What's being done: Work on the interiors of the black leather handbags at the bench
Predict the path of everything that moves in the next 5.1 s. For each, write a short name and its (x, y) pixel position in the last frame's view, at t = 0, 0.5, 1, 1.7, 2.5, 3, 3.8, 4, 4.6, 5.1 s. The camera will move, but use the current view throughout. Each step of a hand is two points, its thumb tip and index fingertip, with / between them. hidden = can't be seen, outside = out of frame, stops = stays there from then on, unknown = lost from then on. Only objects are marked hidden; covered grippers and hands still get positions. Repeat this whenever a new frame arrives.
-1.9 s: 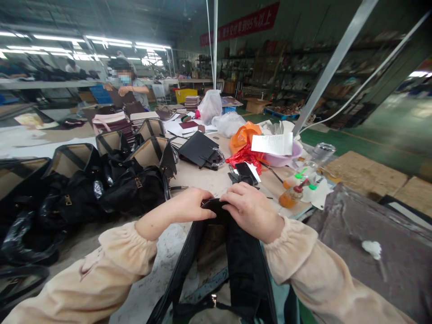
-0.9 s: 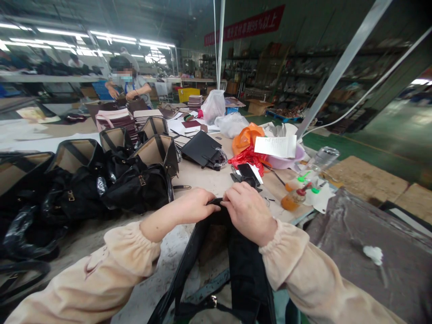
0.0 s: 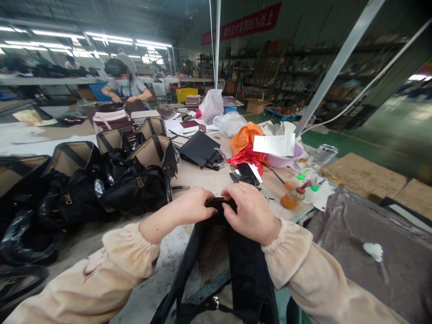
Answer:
black leather handbag with plastic-wrapped handles: (221, 261) (222, 260) (221, 262) (222, 257) (226, 255) (225, 256) (229, 261) (231, 261) (227, 255) (235, 258)
left hand: (215, 210)/(210, 208) (213, 210)/(209, 209) (214, 210)/(212, 209) (215, 200)/(208, 205) (218, 197)/(215, 201) (219, 197)/(212, 204) (216, 189)/(210, 200) (218, 204)/(206, 203) (221, 197)/(209, 201) (233, 196)/(221, 199)
right hand: (227, 203)/(224, 199) (219, 202)/(220, 203) (220, 202)/(220, 202) (226, 202)/(225, 194) (225, 198)/(231, 202) (222, 194)/(227, 200) (228, 199)/(232, 201) (229, 199)/(234, 201) (238, 202)/(241, 202) (242, 201)/(245, 200)

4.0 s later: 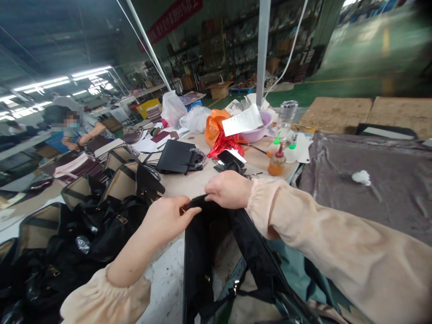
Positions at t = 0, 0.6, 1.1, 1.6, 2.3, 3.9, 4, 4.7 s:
black leather handbag with plastic-wrapped handles: (228, 257) (223, 252) (232, 251) (226, 253) (226, 257) (230, 242) (228, 237) (221, 243)
left hand: (198, 208)/(188, 212) (198, 200)/(190, 209) (210, 193)/(201, 201) (206, 198)/(198, 208) (204, 204)/(198, 207) (181, 194)/(182, 207) (178, 194)/(185, 204) (193, 205)/(182, 202)
right hand: (207, 198)/(214, 197) (216, 197)/(221, 195) (219, 194)/(224, 192) (213, 197)/(215, 199) (216, 203)/(214, 197) unknown

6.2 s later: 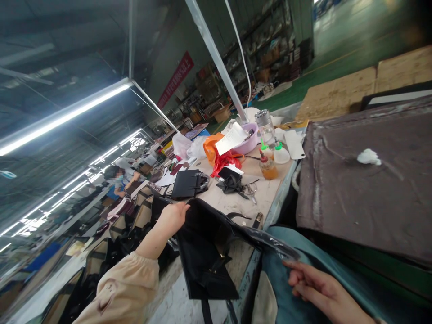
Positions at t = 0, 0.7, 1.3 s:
left hand: (188, 206)/(183, 212) (183, 209)/(180, 218) (181, 216)/(173, 231)

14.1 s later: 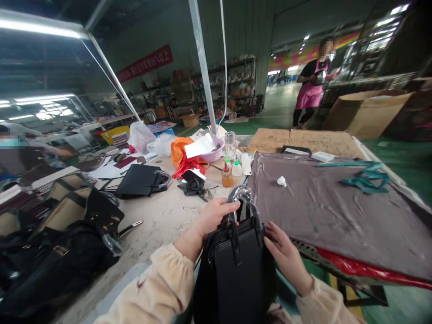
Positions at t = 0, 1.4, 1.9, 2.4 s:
right hand: (266, 236)/(268, 220) (268, 190)/(262, 195) (273, 192)/(266, 193) (283, 197)/(277, 197)

